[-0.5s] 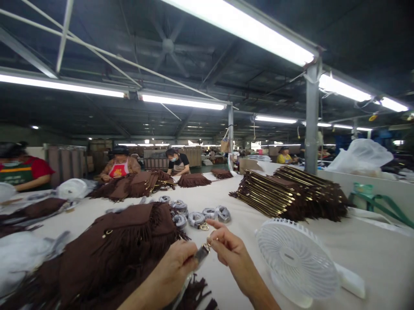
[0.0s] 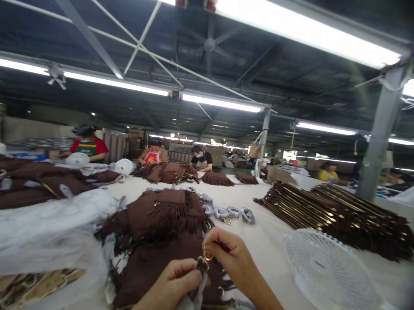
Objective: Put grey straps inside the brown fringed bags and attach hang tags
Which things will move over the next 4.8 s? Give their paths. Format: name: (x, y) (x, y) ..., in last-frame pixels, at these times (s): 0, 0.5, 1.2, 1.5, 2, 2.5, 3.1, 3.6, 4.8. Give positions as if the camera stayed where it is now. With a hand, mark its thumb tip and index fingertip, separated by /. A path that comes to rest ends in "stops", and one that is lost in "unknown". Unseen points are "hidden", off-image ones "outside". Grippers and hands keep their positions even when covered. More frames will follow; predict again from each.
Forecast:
coiled grey strap: (193, 294) (179, 271) outside outside outside stops
brown fringed bag: (162, 269) (162, 269) (162, 269) (162, 269) (177, 275) (181, 270) (181, 269) (175, 264) (175, 264)
left hand: (203, 269)/(205, 287) (180, 264)/(181, 279) (193, 282)/(193, 304) (196, 262)/(194, 280) (143, 309)/(152, 292) (151, 260)/(149, 268) (150, 258)/(150, 258) (147, 258)/(148, 258) (149, 261)/(149, 272)
right hand: (204, 244)/(205, 252) (194, 264)/(196, 272) (200, 298)/(197, 301) (211, 276)/(208, 265) (203, 267)/(202, 275) (170, 291)/(164, 301) (164, 281)/(158, 289) (157, 278)/(153, 287) (153, 271)/(150, 275)

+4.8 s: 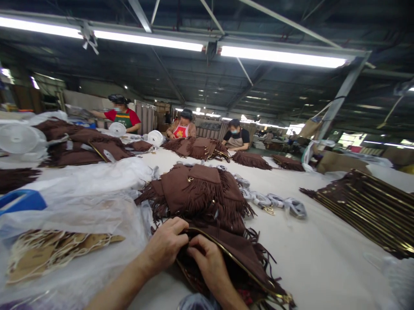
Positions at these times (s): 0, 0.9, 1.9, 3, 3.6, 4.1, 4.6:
coiled grey strap: (196, 304) (190, 294) (190, 294) (191, 307) outside outside (203, 293)
brown fringed bag: (221, 257) (229, 259) (229, 259) (229, 259) (229, 259) (226, 263) (227, 269)
left hand: (186, 239)/(186, 249) (204, 260)/(200, 267) (203, 249)/(195, 259) (199, 263)/(194, 271) (199, 265)/(195, 271) (202, 261)/(197, 271) (181, 248)/(191, 251)
right hand: (191, 250)/(188, 253) (222, 229)/(210, 232) (217, 238)/(214, 245) (202, 256)/(199, 263) (204, 262)/(203, 274) (193, 307)/(196, 306) outside

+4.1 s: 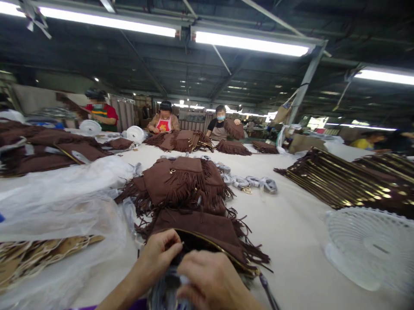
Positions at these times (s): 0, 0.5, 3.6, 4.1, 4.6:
coiled grey strap: (168, 291) (186, 272) hidden hidden hidden
brown fringed bag: (197, 239) (200, 244) (199, 250) (212, 249) (212, 249)
left hand: (182, 243)/(178, 252) (162, 236)/(173, 237) (168, 303)/(171, 288) outside/(2, 281) (13, 260)/(21, 261)
right hand: (173, 282)/(176, 281) (183, 309)/(191, 292) unknown

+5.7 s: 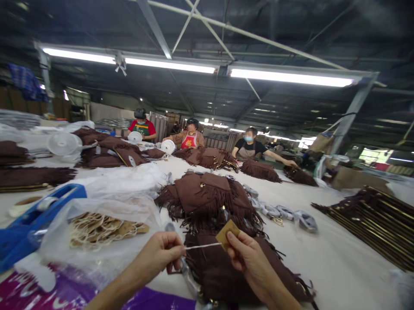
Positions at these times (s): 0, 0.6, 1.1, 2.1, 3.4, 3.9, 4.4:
left hand: (188, 249)/(182, 256) (201, 243)/(191, 254) (208, 263)/(199, 262) (195, 277)/(195, 289) unknown
right hand: (228, 230)/(226, 236) (201, 247)/(198, 252) (210, 259)/(208, 264) (213, 278)/(215, 293) unknown

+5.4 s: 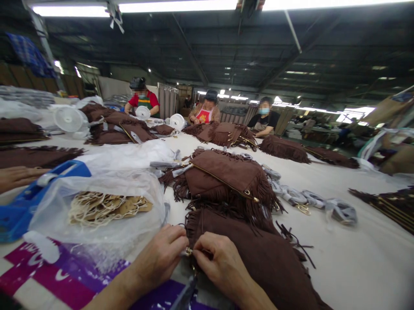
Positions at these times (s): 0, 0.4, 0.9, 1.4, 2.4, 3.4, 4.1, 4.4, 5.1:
cardboard hang tag with string: hidden hidden hidden hidden (194, 234) (193, 239) (191, 247) (189, 241) (208, 253)
left hand: (181, 246)/(186, 254) (180, 247)/(184, 261) (187, 243)/(192, 243) (188, 248)/(194, 256) (193, 227)/(193, 231) (192, 237)/(188, 246) (193, 245)/(188, 243) (189, 236)/(187, 234) (193, 250)/(196, 241)
right hand: (200, 251)/(197, 260) (193, 252)/(191, 261) (202, 248)/(198, 253) (199, 250)/(199, 259) (194, 236)/(194, 244) (195, 245)/(193, 250) (196, 242)/(194, 247) (198, 252)/(194, 246) (221, 261)/(210, 249)

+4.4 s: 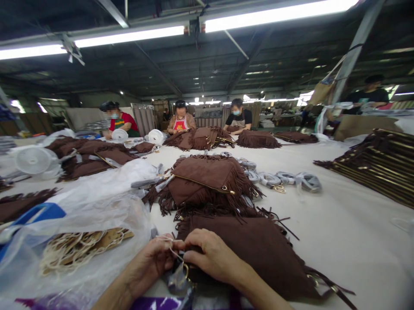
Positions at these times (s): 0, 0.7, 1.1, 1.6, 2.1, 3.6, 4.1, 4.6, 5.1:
brown fringed bag: (246, 252) (246, 252) (246, 252) (246, 252) (246, 252) hidden hidden (81, 159) (81, 159)
cardboard hang tag with string: (176, 252) (194, 258) (189, 247) (182, 255) (170, 243) hidden hidden hidden hidden
left hand: (174, 247)/(173, 246) (180, 260)/(183, 250) (186, 248)/(188, 243) (189, 254)/(193, 250) (172, 236)/(167, 241) unknown
right hand: (186, 260)/(181, 256) (206, 261)/(194, 253) (194, 246)/(196, 245) (196, 256)/(189, 254) (188, 246)/(180, 239) unknown

